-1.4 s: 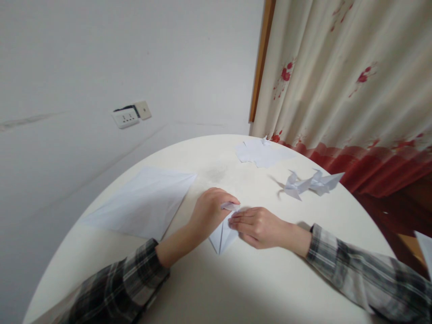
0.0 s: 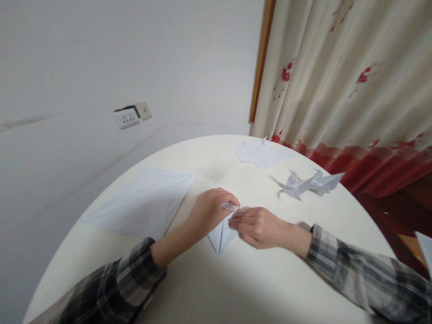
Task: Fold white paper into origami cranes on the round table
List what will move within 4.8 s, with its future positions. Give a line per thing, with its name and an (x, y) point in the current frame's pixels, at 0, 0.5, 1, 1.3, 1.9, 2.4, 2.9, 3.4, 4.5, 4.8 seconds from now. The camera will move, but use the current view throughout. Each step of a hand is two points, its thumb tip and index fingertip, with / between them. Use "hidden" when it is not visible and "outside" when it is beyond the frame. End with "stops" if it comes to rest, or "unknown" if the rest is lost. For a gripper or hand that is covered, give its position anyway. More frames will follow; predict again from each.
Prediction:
partly folded white paper: (225, 227) (227, 228) (232, 231) (231, 232) (231, 228) (231, 224) (231, 224) (231, 226) (235, 212) (235, 211)
left hand: (229, 206)/(237, 209) (234, 206)/(236, 210) (238, 208)/(240, 212) (235, 208)/(240, 210) (235, 209)/(237, 210) (230, 206)/(225, 207) (231, 204)/(229, 202) (231, 209)/(226, 209) (227, 206)/(227, 191) (227, 206)/(225, 191)
right hand: (240, 233)/(230, 232) (248, 218)/(244, 219) (243, 211)/(241, 213) (242, 210)/(242, 211) (240, 210)/(243, 212) (242, 209)/(241, 210) (241, 205)/(242, 212) (239, 212)/(242, 216) (244, 203)/(246, 205) (243, 204)/(246, 206)

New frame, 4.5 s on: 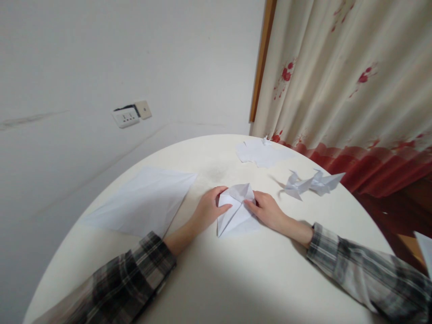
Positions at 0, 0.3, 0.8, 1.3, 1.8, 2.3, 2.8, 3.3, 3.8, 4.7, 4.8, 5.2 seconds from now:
partly folded white paper: (236, 210) (236, 209) (238, 205) (239, 204) (240, 203) (242, 200) (240, 200) (238, 202) stops
left hand: (228, 204)/(227, 190) (228, 204)/(226, 189) (230, 205)/(226, 185) (228, 207)/(230, 186) (233, 209)/(233, 184) (233, 213)/(241, 210) (236, 215)/(242, 210) (235, 212)/(241, 209) (229, 217)/(235, 220) (228, 230)/(233, 229) (229, 230)/(233, 230) (221, 216)/(226, 216)
right hand: (245, 201)/(246, 204) (244, 202)/(247, 204) (245, 200)/(248, 200) (247, 200)/(249, 199) (247, 200)/(249, 199) (252, 199)/(253, 195) (256, 201)/(248, 203) (243, 207)/(238, 197) stops

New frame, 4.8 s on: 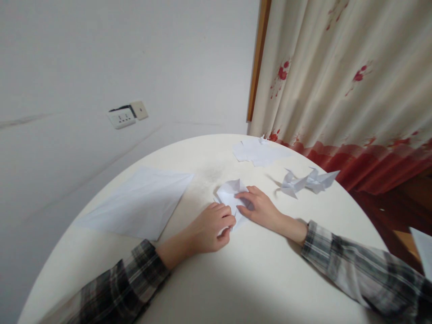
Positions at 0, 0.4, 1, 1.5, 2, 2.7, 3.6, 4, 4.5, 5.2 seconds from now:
partly folded white paper: (232, 201) (232, 203) (235, 205) (236, 208) (230, 218) (226, 221) (226, 223) (227, 220) (229, 215) (229, 213)
left hand: (225, 230)/(230, 230) (218, 216)/(222, 216) (220, 209)/(223, 199) (221, 204)/(224, 196) (217, 206)/(218, 202) (217, 204)/(215, 206) (218, 201)/(220, 199) (217, 199)/(220, 195) (215, 204)/(216, 198) (214, 204)/(215, 196)
right hand: (239, 206)/(235, 199) (239, 207)/(235, 198) (241, 205)/(236, 199) (244, 202)/(234, 203) (238, 214)/(226, 209) (237, 220)/(226, 214) (238, 221)/(224, 214) (238, 217)/(227, 210) (238, 212)/(229, 206) (238, 212)/(229, 204)

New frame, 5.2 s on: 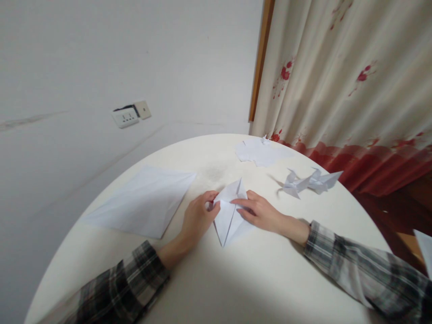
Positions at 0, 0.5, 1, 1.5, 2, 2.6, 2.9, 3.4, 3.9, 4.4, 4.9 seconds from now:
left hand: (216, 203)/(218, 195) (220, 201)/(221, 196) (220, 199)/(226, 204) (222, 203)/(229, 205) (223, 206)/(231, 204) (224, 207)/(232, 205) (225, 207)/(232, 205) (226, 208)/(232, 204) (225, 208)/(231, 204) (222, 211)/(230, 206) (224, 211)/(233, 210)
right hand: (240, 211)/(231, 203) (240, 210)/(233, 201) (240, 210)/(234, 202) (240, 211)/(234, 205) (242, 208)/(239, 207) (242, 208)/(238, 208) (242, 209)/(234, 209) (242, 209)/(232, 207) (242, 207)/(235, 207) stops

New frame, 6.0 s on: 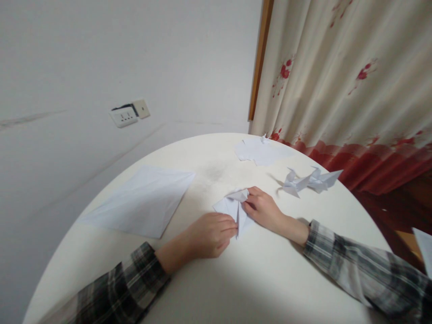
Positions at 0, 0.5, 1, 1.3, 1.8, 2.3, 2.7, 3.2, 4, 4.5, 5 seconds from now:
partly folded white paper: (234, 210) (234, 210) (234, 209) (236, 205) (235, 199) (235, 189) stops
left hand: (228, 235)/(238, 235) (225, 247)/(233, 248) (227, 240)/(229, 243) (228, 221)/(230, 219) (219, 208)/(220, 201) (214, 193)/(215, 188) (210, 190)/(212, 183) (206, 190)/(211, 184) (211, 190)/(210, 192) (213, 192)/(213, 192) (214, 193)/(214, 192)
right hand: (245, 203)/(241, 208) (245, 203)/(241, 208) (244, 202)/(242, 207) (244, 202)/(238, 199) (249, 197)/(241, 192) (252, 195)/(244, 184) stops

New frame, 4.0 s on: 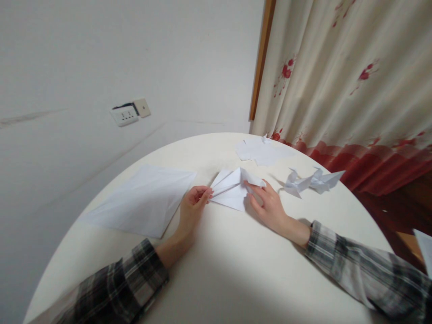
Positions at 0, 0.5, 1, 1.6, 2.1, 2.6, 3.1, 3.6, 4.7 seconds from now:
left hand: (212, 189)/(211, 191) (214, 192)/(214, 192) (214, 193)/(215, 192) (214, 195)/(216, 191) (215, 193)/(215, 194) (216, 195)/(214, 199) (218, 194)/(214, 200) (214, 192)/(212, 198) (216, 191)/(209, 190)

